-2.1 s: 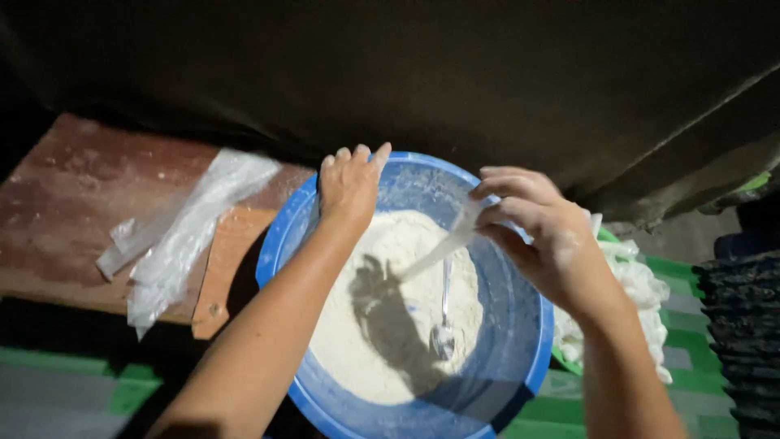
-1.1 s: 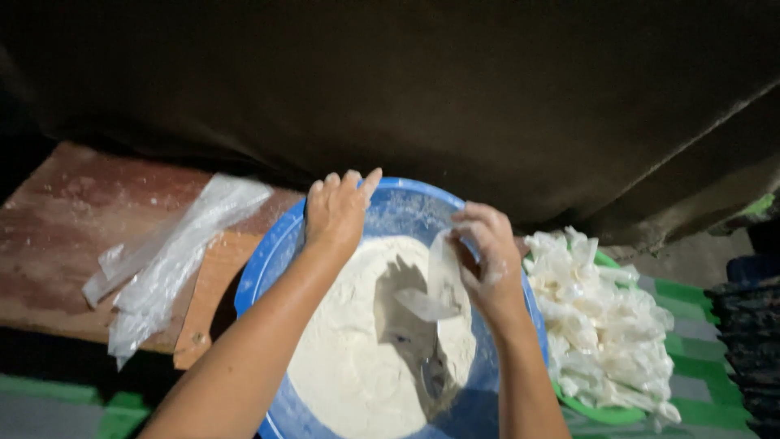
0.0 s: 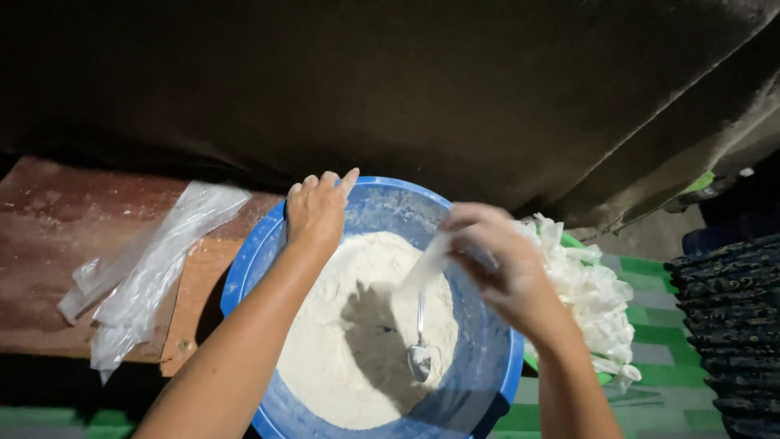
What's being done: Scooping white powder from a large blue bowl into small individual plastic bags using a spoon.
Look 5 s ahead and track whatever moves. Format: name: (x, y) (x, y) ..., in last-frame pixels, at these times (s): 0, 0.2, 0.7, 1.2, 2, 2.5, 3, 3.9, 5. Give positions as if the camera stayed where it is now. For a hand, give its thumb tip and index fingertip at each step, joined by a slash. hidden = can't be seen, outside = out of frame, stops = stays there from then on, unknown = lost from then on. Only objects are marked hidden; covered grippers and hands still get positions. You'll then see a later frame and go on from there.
small clear plastic bag with powder: (422, 271) (413, 244) (427, 283) (442, 234) (418, 269) (408, 248) (404, 277) (404, 243) hidden
left hand: (341, 202)/(353, 176) (339, 201)/(354, 176) (384, 206)/(386, 172) (441, 246)/(436, 273) (404, 267)/(395, 284) (382, 226)/(377, 226) (399, 275)/(403, 270) (395, 251)/(395, 248) (392, 284)/(392, 268)
right hand: (452, 252)/(452, 255) (460, 244)/(461, 249) (446, 243)/(456, 244) (461, 200)/(462, 203) (423, 281)/(430, 269) (447, 266)/(448, 291) (402, 255)/(409, 272) (407, 262)/(411, 263) (460, 289)/(452, 285)

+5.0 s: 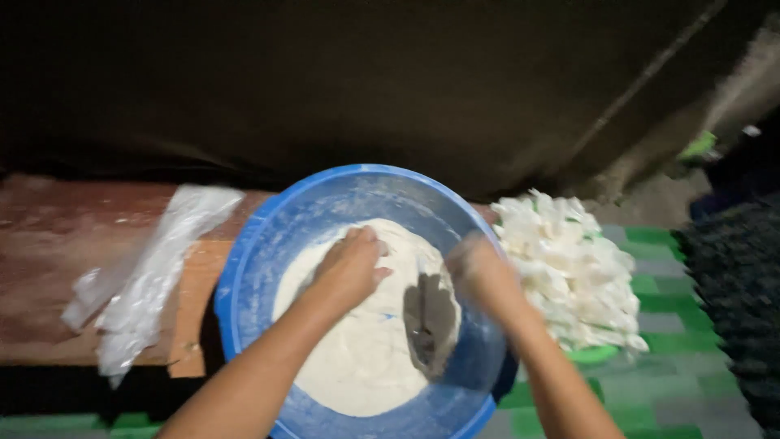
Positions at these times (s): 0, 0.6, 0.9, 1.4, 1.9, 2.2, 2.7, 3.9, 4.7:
metal spoon: (423, 310) (407, 282) (423, 299) (433, 303) (436, 304) (440, 301) (435, 269) (427, 240) (422, 254)
small clear plastic bag: hidden hidden hidden (120, 271) (119, 223) (173, 204) (283, 207) (307, 224) (408, 214)
left hand: (387, 272)/(387, 257) (392, 260)/(389, 245) (299, 201)/(295, 189) (102, 294)/(76, 287) (50, 259)/(37, 245) (127, 200)/(130, 189) (369, 178)/(371, 175) (397, 205)/(399, 202) (411, 228)/(404, 218)
right hand: (456, 272)/(449, 269) (420, 286)/(423, 267) (428, 279)/(430, 280) (446, 290)/(455, 304) (447, 289)/(456, 301) (444, 286)/(458, 300) (423, 230)/(423, 247) (410, 226)/(407, 228) (422, 204)/(418, 223)

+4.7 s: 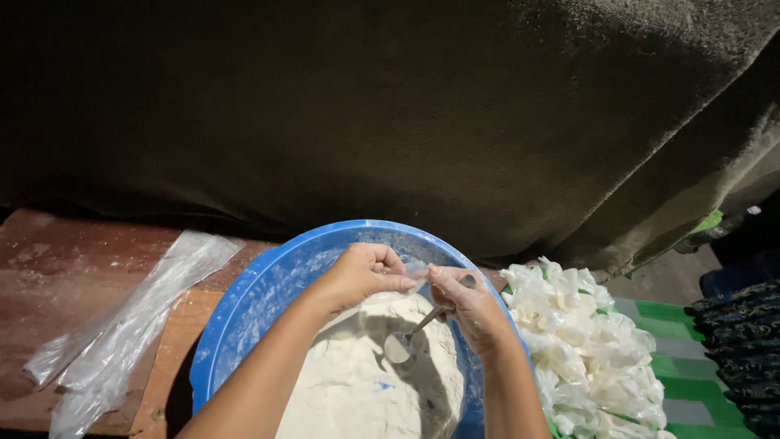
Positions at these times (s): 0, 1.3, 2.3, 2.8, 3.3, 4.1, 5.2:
metal spoon: (427, 320) (430, 307) (426, 308) (429, 303) (433, 307) (427, 277) (396, 288)
small clear plastic bag: (412, 273) (417, 273) (417, 278) (418, 281) (414, 289) (375, 252) (340, 300)
left hand: (415, 288)/(408, 277) (406, 260)/(408, 264) (415, 270)/(417, 271) (421, 272)/(413, 268) (402, 282)/(410, 286) (363, 237)/(376, 230) (332, 249)/(348, 240)
right hand: (427, 263)/(422, 284) (425, 277)/(432, 275) (422, 278)/(426, 276) (426, 270)/(432, 271) (429, 275)/(432, 276) (434, 267)/(433, 259) (412, 265)/(399, 278)

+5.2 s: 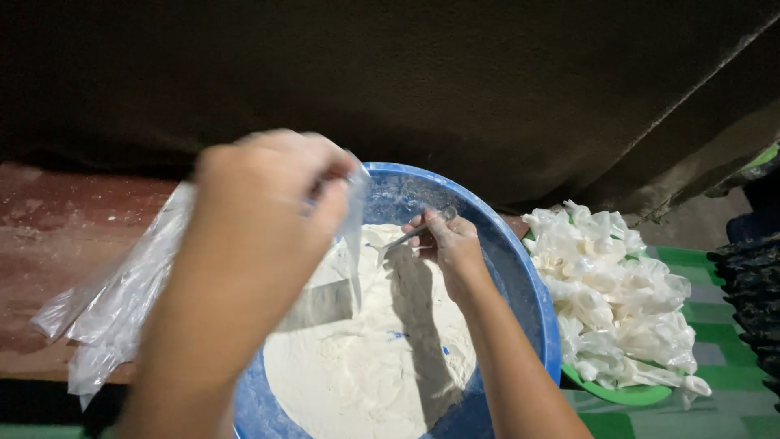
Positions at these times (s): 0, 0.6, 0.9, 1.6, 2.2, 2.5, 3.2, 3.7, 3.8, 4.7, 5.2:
metal spoon: (409, 235) (522, 214) (511, 212) (493, 206) (517, 209) (486, 237) (464, 244) (474, 217) (446, 221) (455, 248) (463, 207)
small clear plastic bag: (349, 244) (416, 277) (421, 275) (417, 268) (409, 259) (358, 212) (388, 258) (385, 259) (380, 261) (315, 252) (316, 252)
left hand: (336, 186)/(354, 175) (397, 241)/(422, 224) (409, 241)/(409, 244) (412, 241)/(424, 223) (392, 228)/(411, 206) (337, 153)/(368, 129) (397, 242)/(411, 228) (401, 248)/(413, 232) (399, 246)/(411, 230) (395, 239)/(400, 240) (397, 236)/(402, 229)
right hand: (427, 210)/(413, 225) (587, 179)/(559, 196) (564, 175)/(550, 191) (522, 166)/(509, 180) (559, 173)/(542, 187) (506, 212)/(494, 221) (485, 220)/(476, 224) (516, 192)/(506, 192) (462, 201)/(456, 200) (484, 213)/(478, 219) (482, 183)/(477, 182)

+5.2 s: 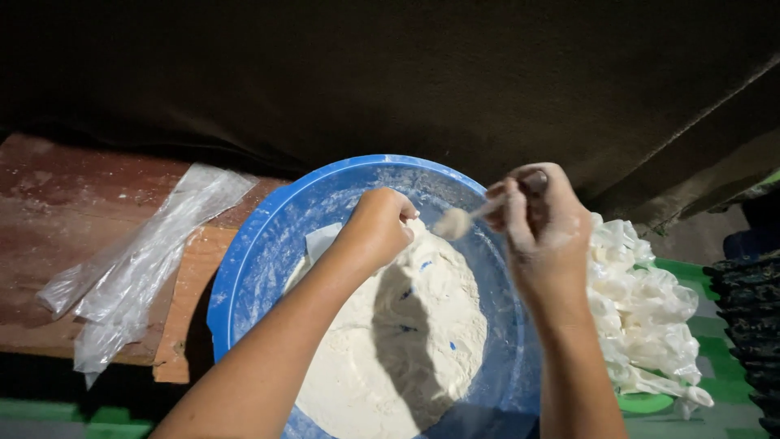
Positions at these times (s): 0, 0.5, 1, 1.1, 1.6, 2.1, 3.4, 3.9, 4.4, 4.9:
metal spoon: (485, 207) (425, 317) stops
small clear plastic bag: (327, 244) (397, 248) (448, 208) (460, 201) (458, 207) (469, 212) (450, 211) (496, 180) (484, 206) (580, 218)
left hand: (410, 233)/(415, 225) (417, 226)/(426, 207) (428, 238)/(434, 233) (422, 234)/(441, 240) (417, 268)/(409, 255) (395, 285)/(392, 229) (435, 209)/(418, 222) (447, 218)/(457, 219) (382, 232)/(408, 220) (421, 224)/(400, 230)
right hand: (509, 184)/(503, 183) (437, 237)/(430, 234) (499, 188)/(498, 188) (523, 173)/(524, 167) (515, 171)/(509, 172) (530, 180)/(529, 172) (509, 219)/(504, 186) (555, 136)/(564, 120) (571, 188)/(565, 162) (718, 163)/(693, 141)

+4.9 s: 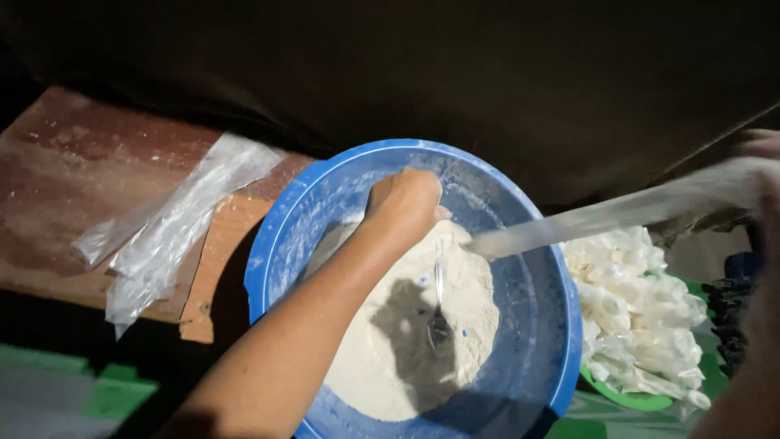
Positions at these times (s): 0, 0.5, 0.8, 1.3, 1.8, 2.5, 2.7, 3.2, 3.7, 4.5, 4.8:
small clear plastic bag: (615, 213) (516, 264) (506, 245) (519, 195) (501, 193) (509, 199) (502, 199) (474, 185) (470, 215) (480, 197) (476, 176)
left hand: (446, 211)/(425, 216) (403, 217)/(421, 230) (539, 267)/(545, 234) (503, 207)/(503, 226) (477, 222)/(473, 237) (483, 193)/(469, 218) (481, 202)/(463, 217) (473, 174)/(470, 165) (465, 227)/(455, 224) (479, 191)/(493, 183) (457, 189)/(466, 184)
right hand: (764, 169)/(738, 147) (572, 246)/(563, 220) (535, 214)/(532, 217) (612, 137)/(610, 150) (547, 187)/(554, 182) (543, 188)/(536, 188) (555, 184)/(538, 178) (457, 199)/(446, 196) (464, 188)/(469, 187) (499, 191)/(512, 187) (490, 190)/(495, 184)

